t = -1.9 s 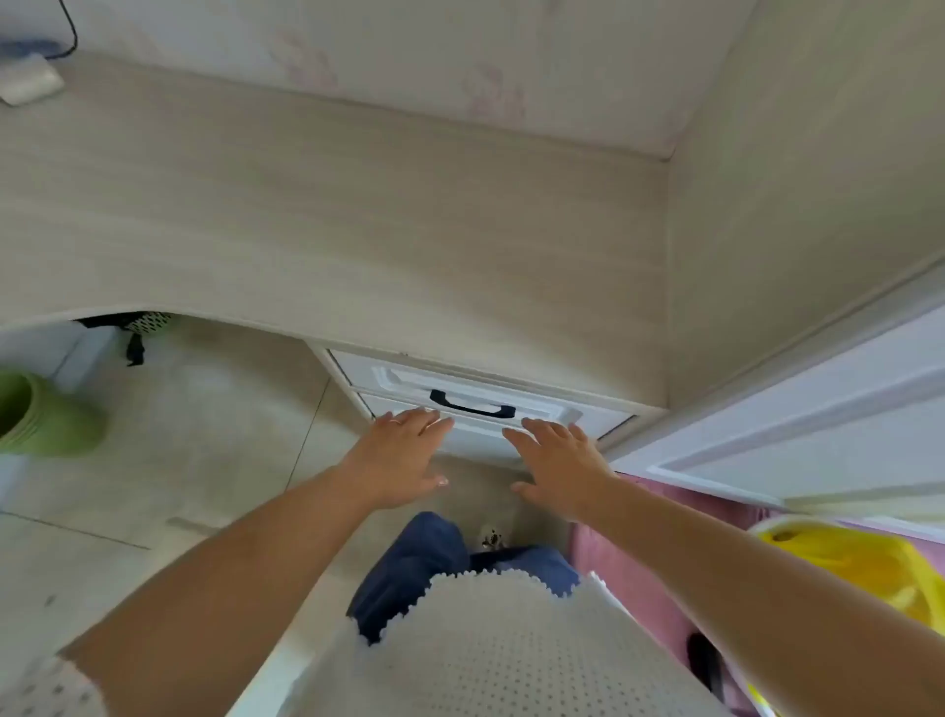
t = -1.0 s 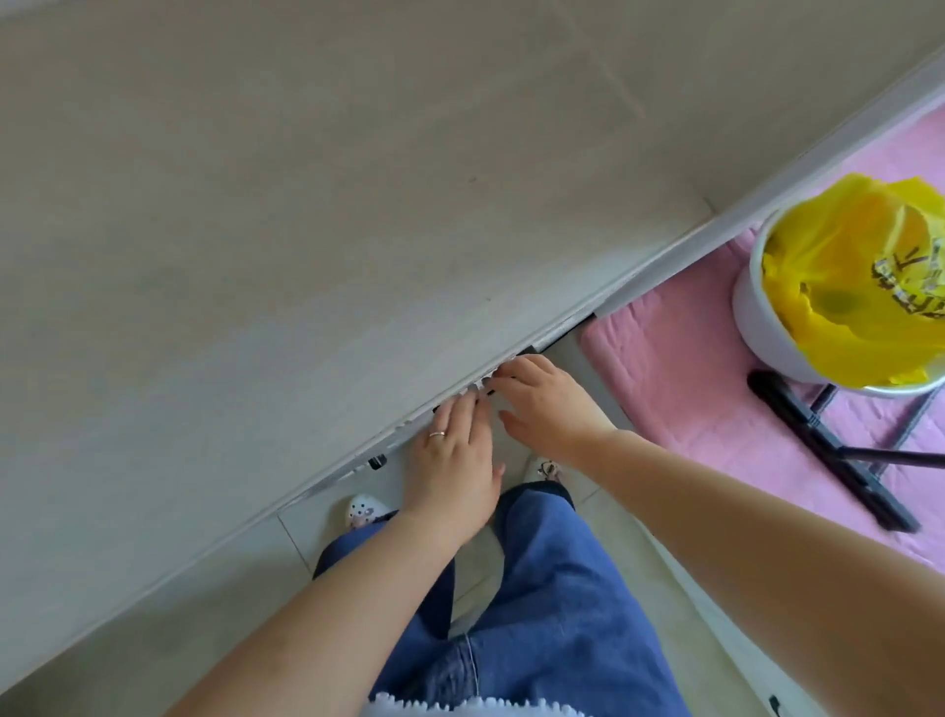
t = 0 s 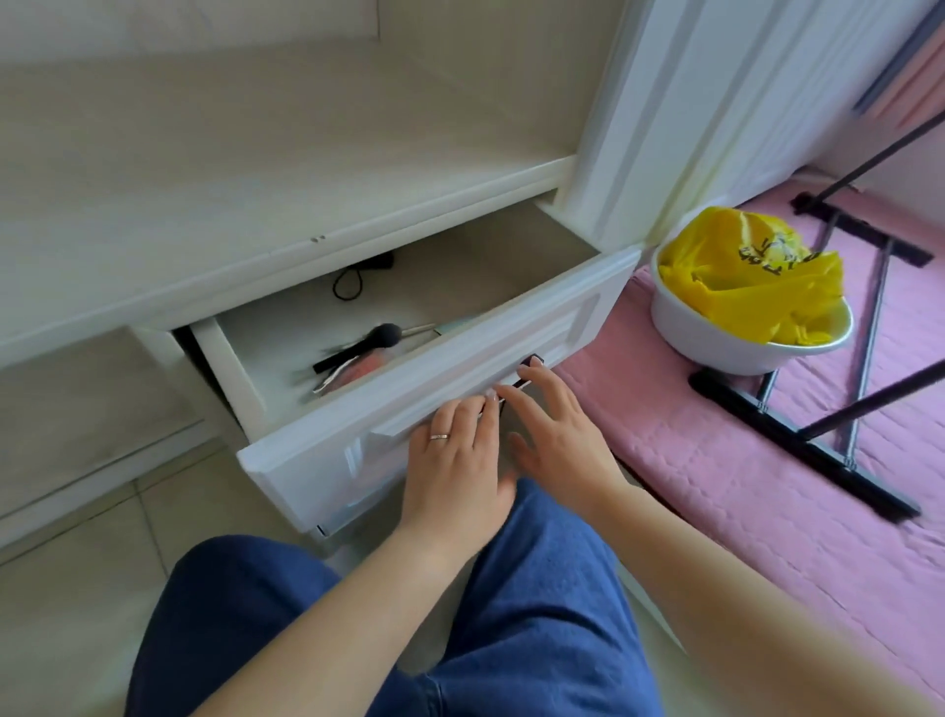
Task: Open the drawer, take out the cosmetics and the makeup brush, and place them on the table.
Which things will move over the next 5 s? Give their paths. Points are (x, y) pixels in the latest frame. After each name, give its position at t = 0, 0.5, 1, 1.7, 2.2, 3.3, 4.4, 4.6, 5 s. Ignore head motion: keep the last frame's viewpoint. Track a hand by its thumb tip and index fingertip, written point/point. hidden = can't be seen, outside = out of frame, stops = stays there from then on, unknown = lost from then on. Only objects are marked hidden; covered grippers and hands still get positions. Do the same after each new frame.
white drawer with black handle: (436, 362) (463, 405) (455, 399) (483, 424) (480, 390) stops
coral pink lip gloss tube: (359, 370) (359, 370) hidden hidden (413, 448) (229, 233) outside outside outside
light blue cosmetic bottle: (455, 325) (455, 325) (455, 325) (455, 325) (516, 394) (352, 248) outside outside outside
left hand: (507, 480)/(482, 409) (573, 533)/(547, 438) (465, 447)/(480, 399) (501, 493)/(492, 456) (433, 446)/(409, 435) (214, 221)/(219, 222) outside outside outside
right hand: (518, 439)/(502, 392) (561, 481)/(547, 432) (522, 413)/(508, 368) (560, 451)/(537, 402) (533, 385)/(500, 363) (344, 240)/(328, 218) outside outside outside

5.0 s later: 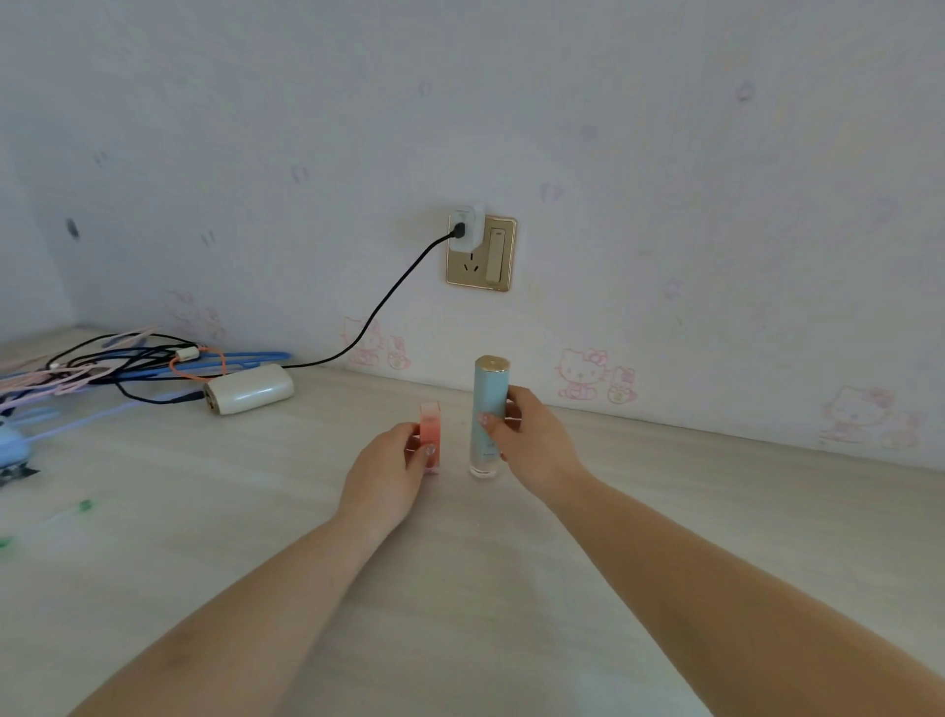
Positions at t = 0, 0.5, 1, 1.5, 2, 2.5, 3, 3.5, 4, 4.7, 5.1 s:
black makeup brush: outside outside outside outside outside outside outside (633, 541) (558, 493) (556, 478) (556, 481)
pale yellow cosmetic pencil: outside outside outside outside outside outside outside (752, 586) (619, 516) (610, 501) (590, 486)
left hand: (423, 443)/(424, 431) (485, 486)/(499, 480) outside outside outside outside outside (631, 555)/(632, 552) (556, 499)/(554, 510) (563, 471)/(533, 463) (677, 581)/(674, 539)
right hand: (482, 411)/(490, 389) (591, 439)/(604, 394) outside unknown

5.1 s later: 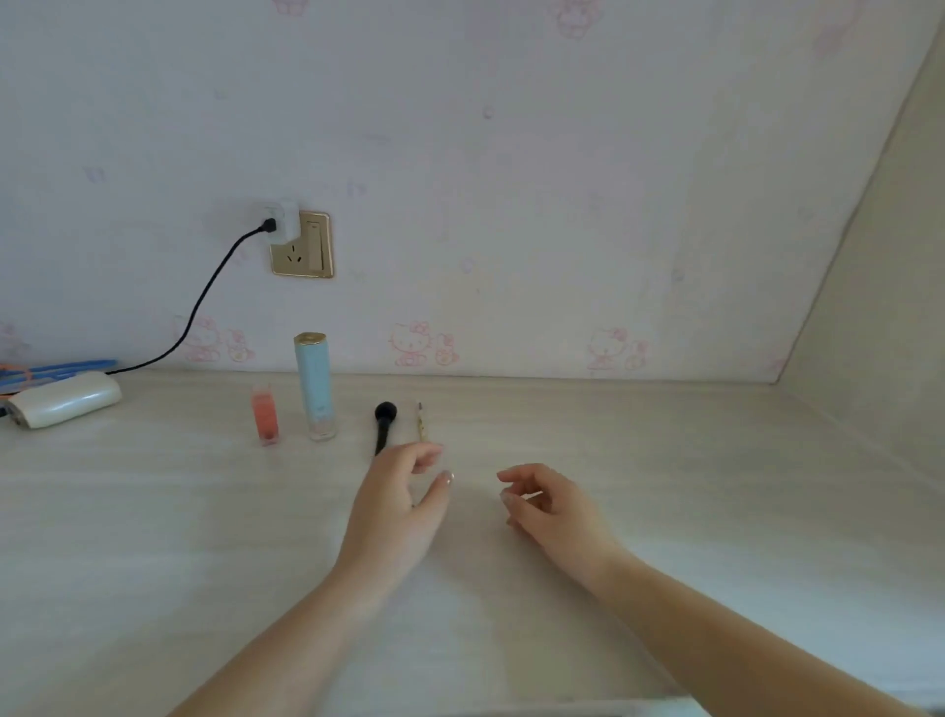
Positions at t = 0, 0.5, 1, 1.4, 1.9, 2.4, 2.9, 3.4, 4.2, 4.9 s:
silver cosmetic pen: outside outside outside outside outside outside (698, 563) (468, 440) (471, 425) (473, 438)
thin pink eye makeup brush: outside outside outside outside outside outside (858, 632) (534, 457) (510, 444) (509, 441)
left hand: (446, 471)/(444, 443) outside outside outside outside outside (709, 595)/(696, 601) (475, 453)/(470, 469) (475, 444)/(456, 449) (739, 624)/(705, 604)
right hand: (503, 494)/(495, 482) outside outside outside outside outside (826, 589)/(800, 566) (525, 449)/(518, 437) (492, 432)/(493, 410) (752, 610)/(732, 552)

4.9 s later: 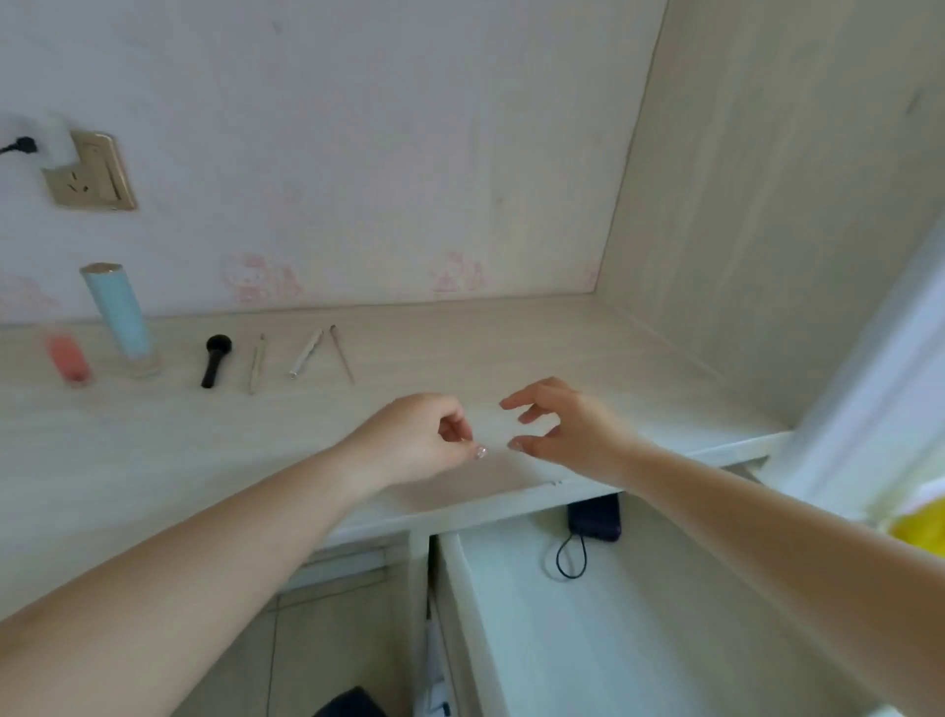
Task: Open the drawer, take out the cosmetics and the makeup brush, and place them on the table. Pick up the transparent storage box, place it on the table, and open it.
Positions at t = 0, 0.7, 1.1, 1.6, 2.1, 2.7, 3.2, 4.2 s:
white drawer with black handle: (635, 621) (699, 713) (703, 699) (659, 628) (617, 557) (605, 546) stops
left hand: (489, 449)/(470, 443) outside outside (630, 638)/(617, 493) (561, 538)/(529, 425) (543, 516)/(528, 427) (564, 456)/(546, 411) (492, 244)/(463, 221)
right hand: (509, 443)/(499, 406) outside/(726, 715) outside/(726, 701) (657, 621)/(635, 497) (624, 531)/(620, 443) (616, 514)/(622, 444) (609, 456)/(611, 403) (528, 249)/(522, 208)

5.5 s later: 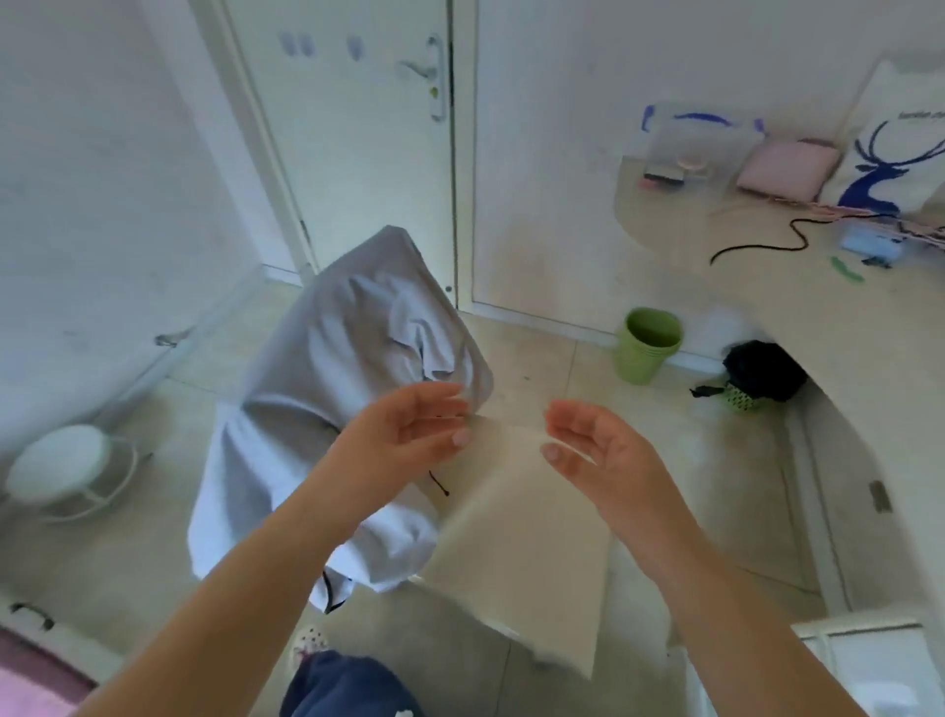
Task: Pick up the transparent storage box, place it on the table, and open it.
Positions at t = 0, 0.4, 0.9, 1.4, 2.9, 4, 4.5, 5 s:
transparent storage box with blue handle: (697, 152) (697, 152) (697, 152) (697, 152) (697, 152) (684, 153) (683, 167) (676, 171)
left hand: (472, 439)/(468, 393) (91, 350)/(96, 313) outside (103, 187)/(104, 169) (519, 105)/(533, 104) (643, 113)/(639, 116) (653, 111)/(645, 120) (643, 113)/(639, 120)
right hand: (539, 448)/(546, 406) (183, 362)/(181, 320) outside (157, 195)/(161, 173) (539, 127)/(552, 118) (717, 112)/(730, 104) (738, 128)/(757, 128) (735, 132)/(754, 136)

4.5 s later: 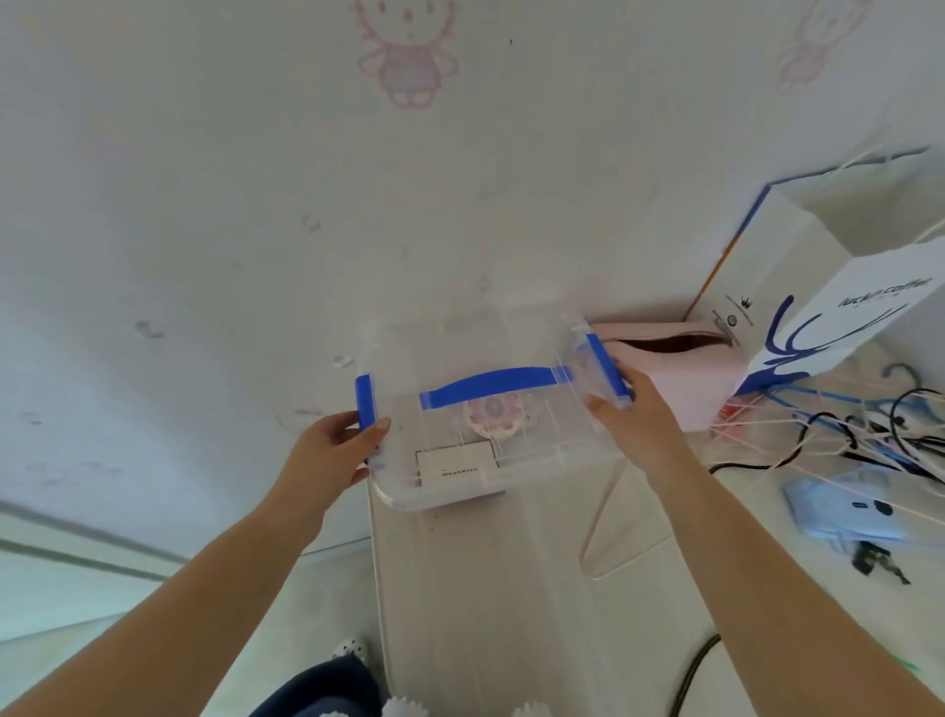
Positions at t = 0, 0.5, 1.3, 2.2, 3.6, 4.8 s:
transparent storage box with blue handle: (492, 411) (485, 460) (184, 713) hidden hidden hidden
left hand: (388, 420)/(378, 415) (365, 451)/(364, 440) (256, 505)/(288, 486) unknown
right hand: (584, 391)/(611, 360) (598, 447)/(629, 417) outside unknown

